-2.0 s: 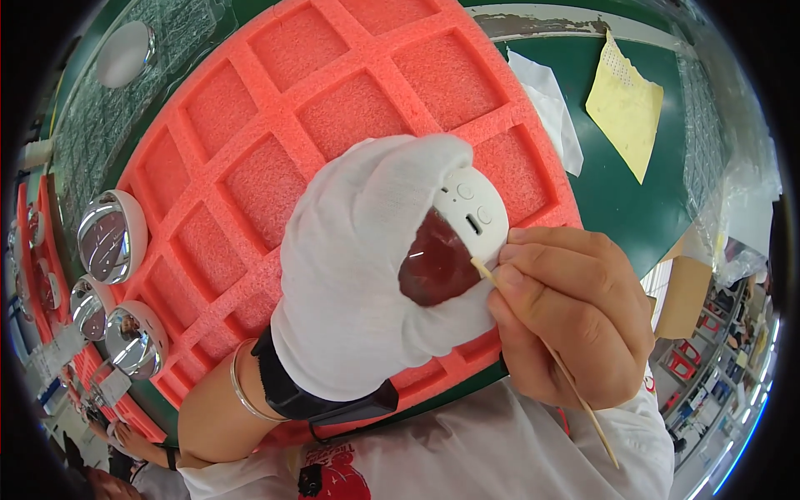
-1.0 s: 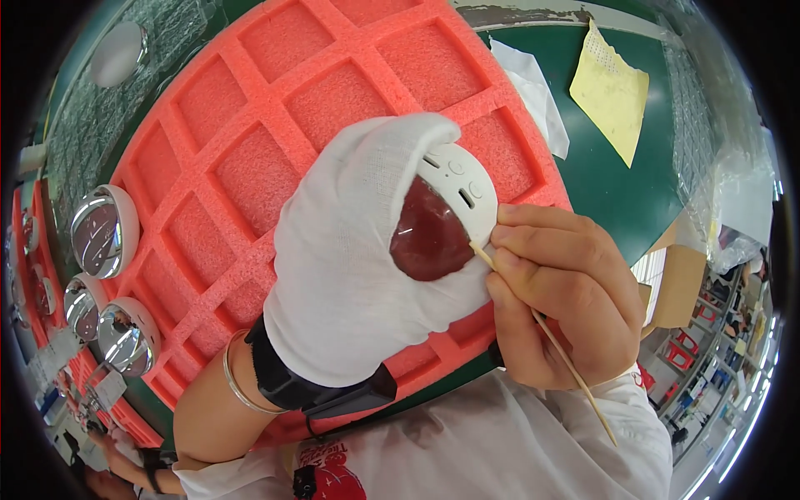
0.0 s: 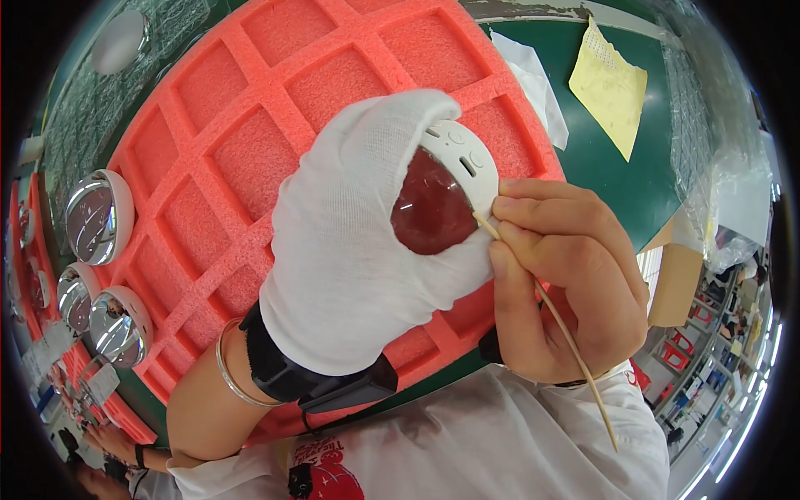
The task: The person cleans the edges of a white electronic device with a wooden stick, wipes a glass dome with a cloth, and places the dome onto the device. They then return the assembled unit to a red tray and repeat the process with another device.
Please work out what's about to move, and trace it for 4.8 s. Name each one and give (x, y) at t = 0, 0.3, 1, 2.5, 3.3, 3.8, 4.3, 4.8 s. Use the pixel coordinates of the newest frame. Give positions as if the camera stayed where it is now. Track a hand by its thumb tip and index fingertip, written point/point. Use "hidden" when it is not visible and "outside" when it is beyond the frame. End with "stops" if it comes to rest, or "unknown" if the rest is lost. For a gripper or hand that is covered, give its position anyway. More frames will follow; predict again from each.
white device with clear glass dome: (445, 187) (443, 186) (457, 225) (472, 216) (479, 215) (485, 231) (491, 230) (501, 221)
thin wooden stick: (560, 322) (569, 292) (554, 323) (552, 340) (603, 338) (559, 334) (527, 328) (542, 321)
left hand: (462, 224)/(454, 107) (460, 224)/(450, 110) (473, 268)/(484, 143) (473, 248)/(481, 139) (477, 246)/(484, 134) (472, 246)/(503, 145) (470, 250)/(516, 159) (475, 242)/(520, 148)
right hand: (507, 241)/(513, 244) (518, 222)/(518, 221) (504, 272)/(506, 254) (496, 250)/(509, 243) (545, 249)/(542, 218) (523, 256)/(512, 233) (506, 247)/(507, 237) (524, 248)/(532, 238)

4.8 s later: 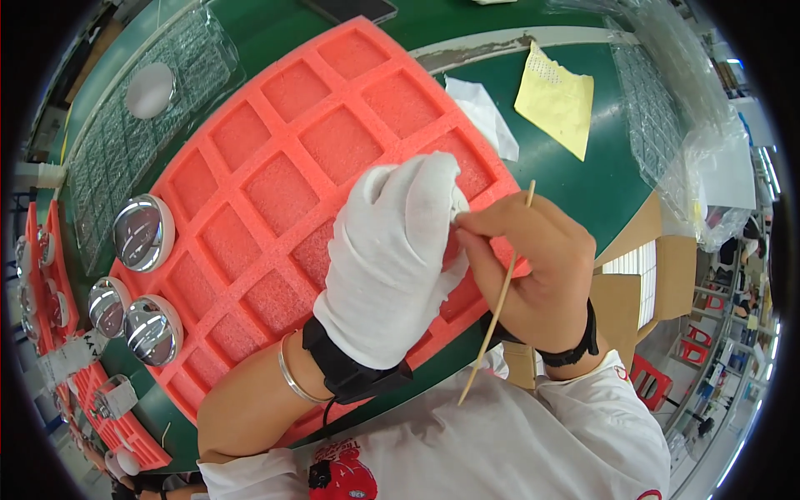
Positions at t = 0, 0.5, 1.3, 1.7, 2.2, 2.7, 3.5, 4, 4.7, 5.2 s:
white device with clear glass dome: (455, 225) (422, 241) (410, 219) (428, 226) (404, 245) (393, 242) (373, 245) (387, 259) (426, 237) (412, 215)
thin wooden stick: (501, 295) (457, 285) (555, 182) (515, 249) (440, 308) (415, 287) (405, 302) (431, 301) (490, 237) (509, 215)
left hand: (444, 249)/(452, 169) (441, 275)/(427, 180) (433, 265)/(390, 161) (442, 264)/(420, 172) (429, 263)/(423, 197) (432, 259)/(402, 177) (434, 258)/(394, 173) (440, 262)/(411, 192) (446, 254)/(418, 182) (437, 247)/(411, 175)
right hand: (478, 243)/(476, 231) (441, 251)/(447, 229) (499, 175)/(496, 171) (460, 223)/(460, 217) (427, 246)/(429, 221) (395, 237)/(400, 215) (402, 240)/(401, 222) (396, 246)/(395, 228) (452, 229)/(449, 220) (449, 198)/(432, 184)

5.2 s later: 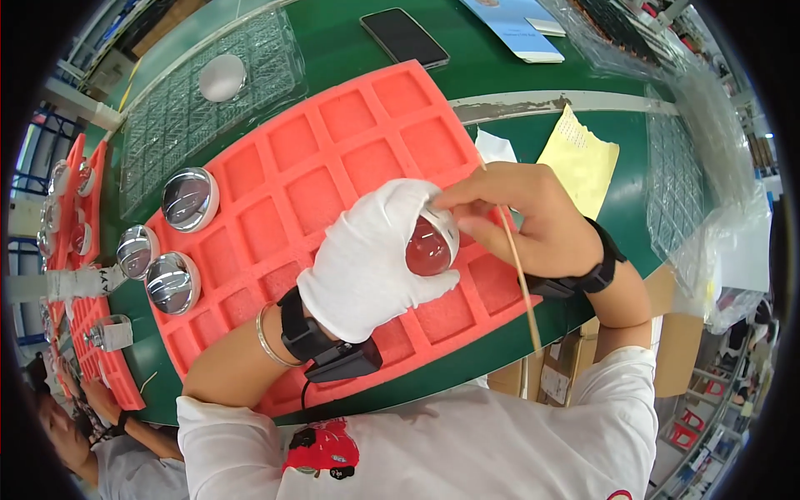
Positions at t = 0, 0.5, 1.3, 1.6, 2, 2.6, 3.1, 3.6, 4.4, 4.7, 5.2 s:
white device with clear glass dome: (431, 240) (448, 260) (427, 251) (436, 259) (429, 273) (423, 267) (426, 267) (423, 268) (416, 262) stops
thin wooden stick: (515, 256) (476, 287) (599, 235) (594, 220) (553, 231) (553, 217) (541, 211) (533, 216) (532, 219) (529, 212) (534, 211)
left hand: (447, 274)/(438, 205) (442, 271)/(438, 208) (445, 277)/(432, 210) (446, 260)/(451, 231) (425, 271)/(443, 264) (427, 258)/(443, 263) (428, 258)/(443, 262) (408, 252)/(433, 252) (411, 249)/(433, 258) (411, 250)/(426, 250) (422, 242)/(439, 246)
right hand: (466, 232)/(453, 216) (470, 247)/(462, 240) (549, 202)/(549, 207) (550, 172)/(558, 188) (520, 187)/(521, 185) (519, 175)/(518, 174) (511, 181)/(511, 179) (506, 191)/(508, 189) (505, 194)/(506, 189) (502, 190)/(502, 188) (508, 187)/(506, 184)

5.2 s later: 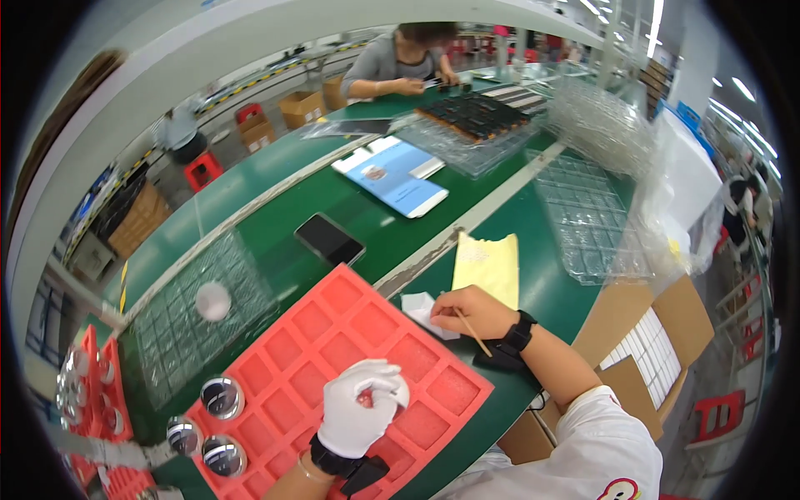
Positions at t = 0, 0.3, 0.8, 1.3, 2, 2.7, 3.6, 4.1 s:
white device with clear glass dome: (385, 395) (421, 348) (437, 318) hidden hidden hidden hidden hidden
left hand: (385, 384)/(397, 382) (409, 363)/(411, 360) (413, 366)/(417, 370) (419, 356)/(419, 358) (420, 359)/(420, 362) (421, 363)/(420, 367) (422, 364)/(421, 365) (421, 356)/(418, 358)
right hand: (440, 319)/(440, 317) (464, 296)/(465, 295) (469, 278)/(471, 283) (473, 265)/(474, 272) (476, 260)/(476, 266) unknown

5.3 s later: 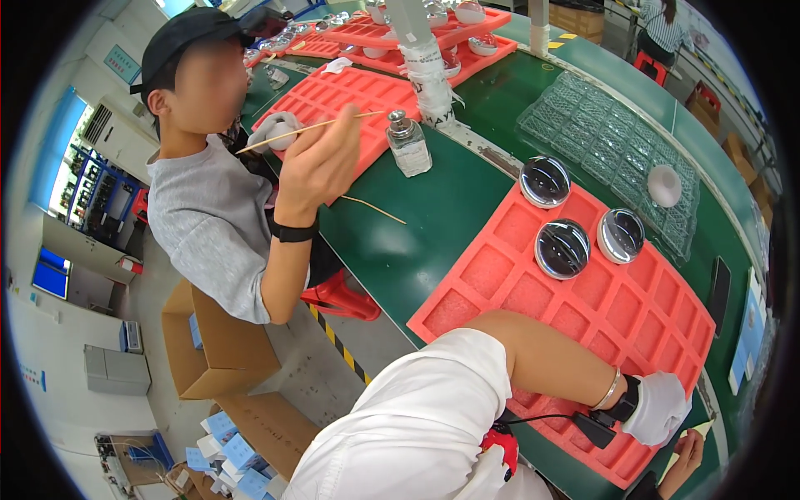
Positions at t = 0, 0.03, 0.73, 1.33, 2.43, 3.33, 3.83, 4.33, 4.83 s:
thin wooden stick: hidden hidden (678, 471) (676, 472) (672, 480) (667, 494) (667, 494) (661, 491) (668, 492)
white device with clear glass dome: (562, 249) (562, 249) (562, 249) (562, 249) (562, 249) (565, 256) (589, 289) (630, 338) (636, 351)
left hand: (654, 427)/(655, 420) (656, 426)/(656, 420) (660, 422)/(655, 426) (660, 418)/(670, 411) (580, 225)/(574, 226) (566, 301)/(582, 230) (601, 304)/(610, 259) (644, 324)/(644, 315) (652, 302)/(648, 325)
right hand: (691, 432)/(691, 426) (692, 431)/(691, 426) (685, 436)/(681, 433) (688, 434)/(682, 431) (679, 451)/(677, 446) (675, 463)/(684, 460) (693, 469)/(694, 464) (682, 438)/(676, 431) (684, 442)/(679, 434)

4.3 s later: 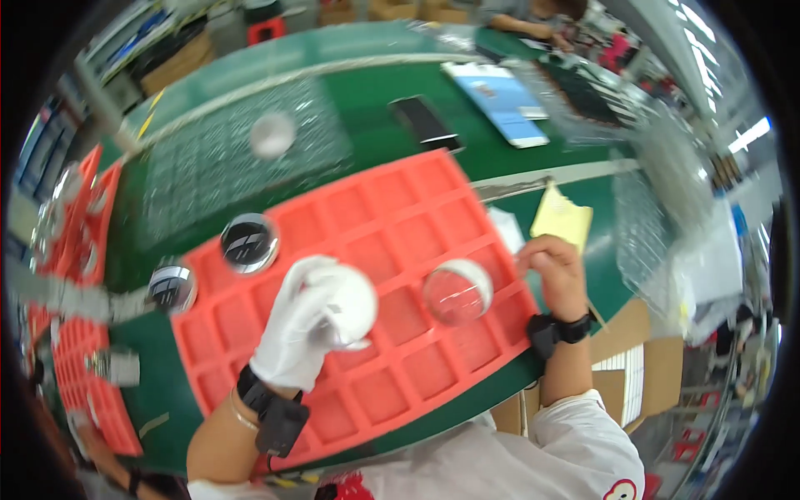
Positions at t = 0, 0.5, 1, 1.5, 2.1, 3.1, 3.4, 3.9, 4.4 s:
thin wooden stick: (582, 297) (591, 289) (468, 411) (532, 423) (557, 362) (545, 284) (582, 283) (576, 270) (576, 268)
white device with clear glass dome: (340, 306) (359, 305) (392, 399) (466, 455) (370, 386) (306, 286) (352, 253) (361, 272) (367, 269)
left hand: (329, 288)/(336, 267) (307, 269)/(351, 265) (335, 364)/(388, 348) (426, 417)/(487, 419) (411, 411)/(374, 352) (307, 258)/(330, 255) (346, 236)/(360, 228) (326, 239)/(376, 232) (323, 233)/(381, 228)
right hand: (533, 252)/(519, 256) (541, 251)/(526, 253) (435, 413)/(409, 396) (510, 453)/(467, 410) (510, 347)/(483, 304) (516, 250)/(505, 234) (537, 255)/(521, 237) (541, 258)/(524, 244) (542, 257)/(525, 243)

